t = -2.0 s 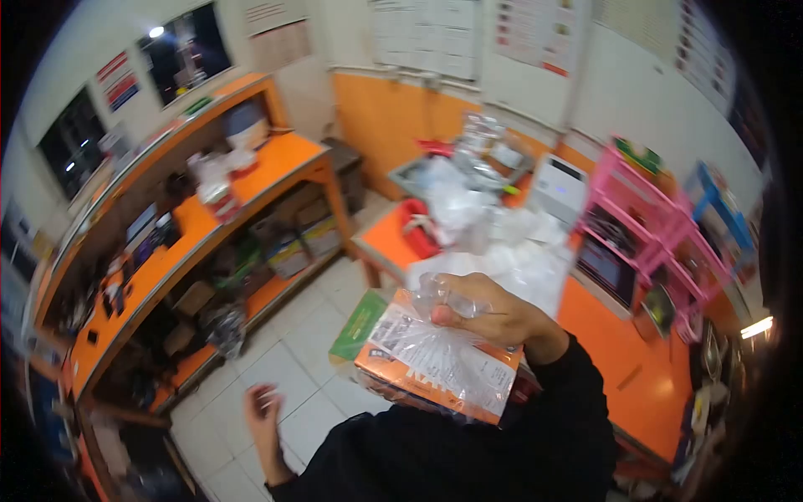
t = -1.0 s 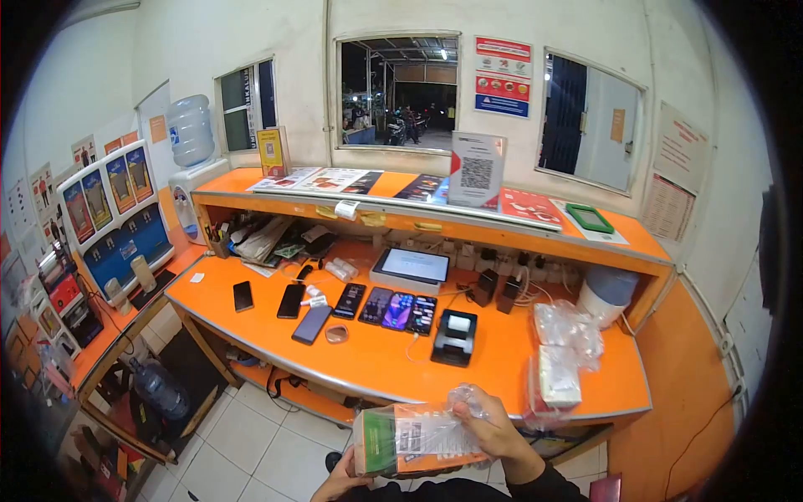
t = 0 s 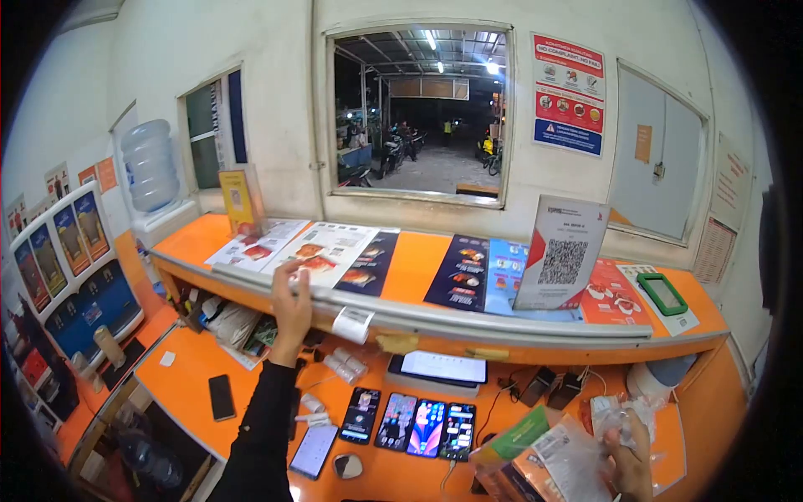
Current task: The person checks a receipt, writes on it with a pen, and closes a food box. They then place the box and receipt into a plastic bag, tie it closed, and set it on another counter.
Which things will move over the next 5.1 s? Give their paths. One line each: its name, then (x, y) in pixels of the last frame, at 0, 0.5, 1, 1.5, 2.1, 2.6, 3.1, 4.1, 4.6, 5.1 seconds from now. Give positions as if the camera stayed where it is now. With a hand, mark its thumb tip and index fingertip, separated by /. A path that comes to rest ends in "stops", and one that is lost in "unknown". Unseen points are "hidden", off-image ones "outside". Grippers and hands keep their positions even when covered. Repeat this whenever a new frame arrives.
tied plastic bag of food boxes: (550, 462) (560, 420) (546, 400) (533, 364) (495, 317) (417, 212) (402, 209) hidden hidden hidden
left hand: (304, 276)/(302, 272) (296, 277)/(303, 278) (298, 277)/(304, 279) (298, 277)/(304, 280) (299, 278)/(305, 280) (299, 278)/(303, 281) (299, 279)/(304, 281) (365, 377)/(365, 366) unknown
right hand: (602, 449)/(604, 426) (631, 422)/(639, 403) (642, 327)/(631, 306) (604, 220)/(582, 217) (521, 124)/(518, 144) (415, 108)/(422, 102) (407, 132)/(410, 139) outside unknown

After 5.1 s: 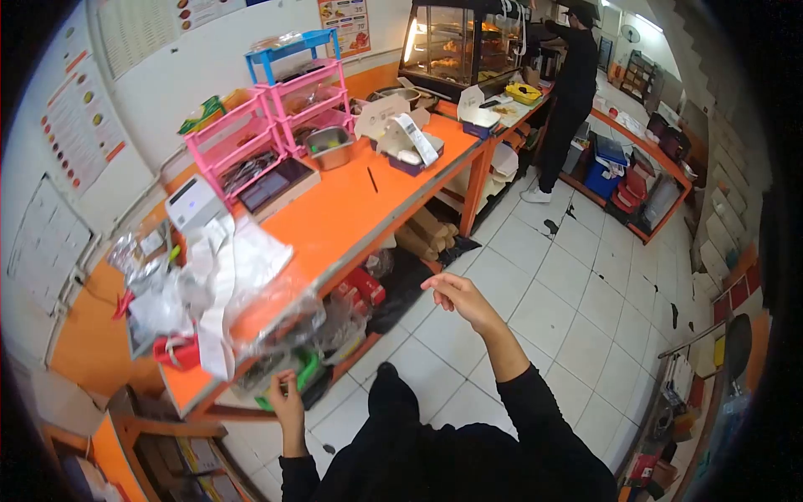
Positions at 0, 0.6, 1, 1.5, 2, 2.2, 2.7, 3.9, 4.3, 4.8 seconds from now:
long white order receipt: (418, 138) (418, 138) (377, 146) (339, 177) (325, 185) (338, 183) (343, 178) (294, 188) (293, 184) (304, 171)
left hand: (289, 373)/(292, 375) (394, 135)/(401, 142) (379, 117)/(382, 123) (322, 159)/(311, 167) (313, 173)/(296, 171) (320, 183)/(308, 178) (309, 179)/(301, 177) (253, 181)/(267, 169) (251, 177)/(268, 163) (263, 161)/(283, 146)
right hand: (435, 283)/(426, 289) (420, 110)/(418, 127) (393, 125)/(392, 132) (367, 160)/(363, 156) (352, 149)/(353, 148) (361, 148)/(362, 148) (375, 146)/(379, 143) (324, 133)/(328, 135) (331, 132)/(331, 133) (353, 83)/(361, 85)

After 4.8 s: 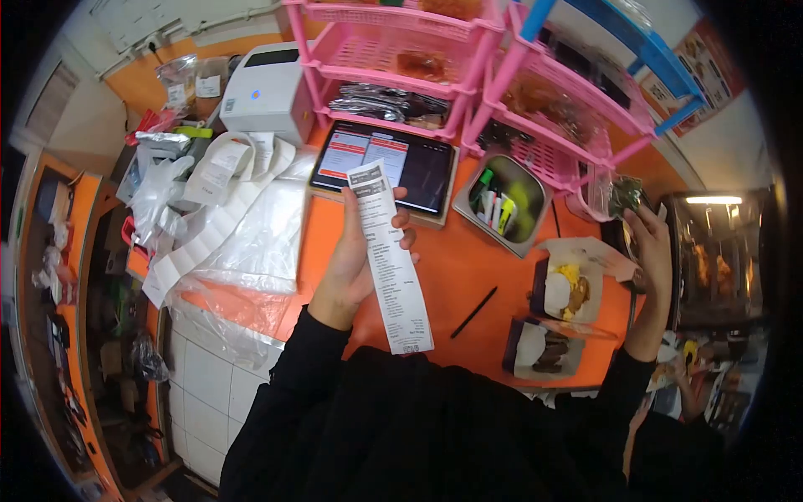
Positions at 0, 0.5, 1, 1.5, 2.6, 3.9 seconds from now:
long white order receipt: (390, 257) (385, 286) (387, 278) (391, 279) (362, 252) (407, 287)
small green condiment packet: (624, 195) (563, 274) stops
small green condiment packet: hidden hidden (546, 372) hidden hidden (548, 330)
left hand: (336, 189)/(402, 192) (339, 212)/(389, 211) (344, 204)/(394, 206) (347, 202)/(403, 209) (315, 189)/(364, 189) (410, 245)/(413, 237)
right hand: (629, 212)/(632, 231) (587, 276)/(578, 277) (566, 379)/(558, 369) (577, 347)/(578, 337) unknown

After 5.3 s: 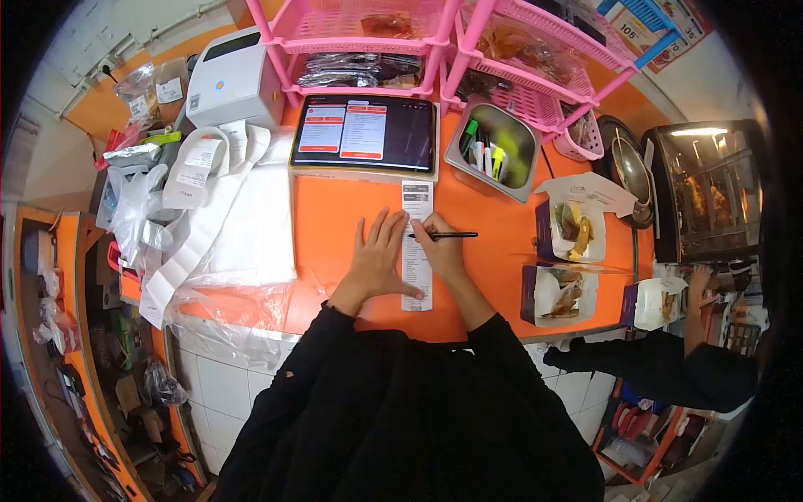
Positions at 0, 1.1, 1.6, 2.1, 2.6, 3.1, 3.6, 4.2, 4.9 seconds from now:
long white order receipt: (418, 248) (419, 248) (428, 262) stops
black pen: (448, 235) (435, 240) (511, 310) stops
orange Mang Katsu box with rice and dark sliced meat: (560, 295) (560, 295) (560, 295) (569, 294) (568, 294) (572, 296) (576, 296) (566, 288) (564, 297)
left hand: (418, 297)/(401, 216) (418, 298)/(403, 216) (486, 274)/(489, 226) (581, 249)/(574, 249) (589, 262)/(588, 252) (590, 259)/(588, 246) (588, 264)/(586, 255) (554, 312)/(561, 281) (552, 324)/(546, 287)
right hand: (414, 224)/(423, 232) (435, 229)/(434, 216) (564, 291)/(576, 278) (622, 265)/(615, 260) (615, 272)/(611, 265) (603, 265)/(611, 267) (605, 276)/(605, 262) (583, 316)/(590, 285) (581, 322)/(588, 295)

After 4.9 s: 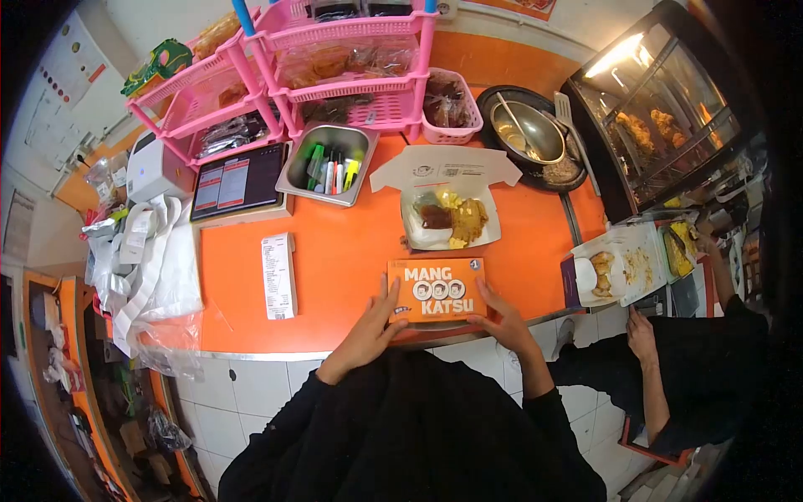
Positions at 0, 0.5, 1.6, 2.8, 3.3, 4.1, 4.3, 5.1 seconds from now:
orange Mang Katsu box with rice, egg and golden cutlet: (449, 216) (448, 212) (442, 272) (446, 279) (437, 280) stops
clear plastic carrier bag: hidden hidden hidden hidden (153, 325) (159, 325) (139, 325) (69, 289)
left hand: (409, 322)/(399, 283) (409, 219)/(395, 228) (404, 203)/(404, 214) (415, 298)/(405, 258) (387, 335)/(396, 291) (120, 343)/(119, 339) (122, 333)/(119, 328) (54, 280)/(68, 283)
right hand: (473, 316)/(477, 283) (493, 221)/(498, 231) (508, 205)/(491, 205) (502, 288)/(499, 262) (495, 270)/(495, 262) (173, 304)/(173, 299) (168, 299)/(171, 294) (111, 290)/(111, 263)

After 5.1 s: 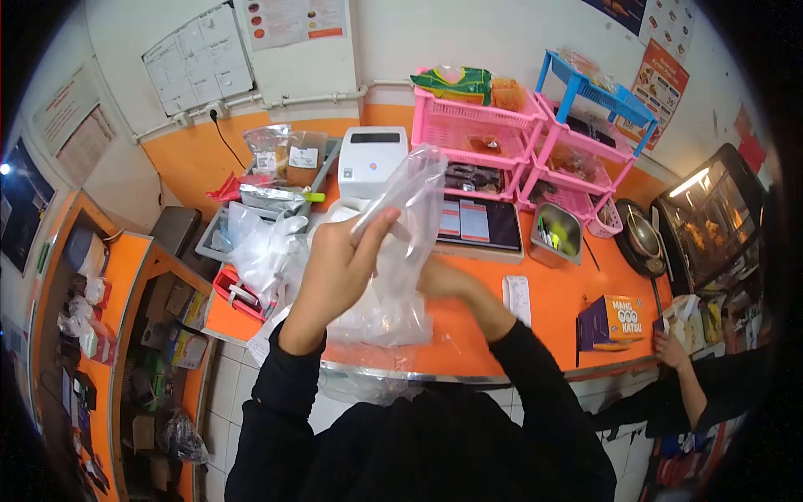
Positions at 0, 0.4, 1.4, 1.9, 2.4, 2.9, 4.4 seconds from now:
clear plastic carrier bag: (386, 245) (415, 241) (370, 312) (410, 297) (495, 283) (492, 271) (474, 301)
left hand: (390, 216)/(393, 235) (323, 223)/(338, 251) (293, 336)/(304, 348) (413, 314)/(407, 311) (443, 298)/(428, 302) (420, 265)/(411, 300) (468, 321)/(468, 287)
right hand: (395, 275)/(383, 244) (518, 282)/(447, 246) (440, 295)/(428, 285) (426, 318)/(434, 277) (531, 270)/(537, 250) (551, 251)/(552, 278) (473, 325)/(468, 293)

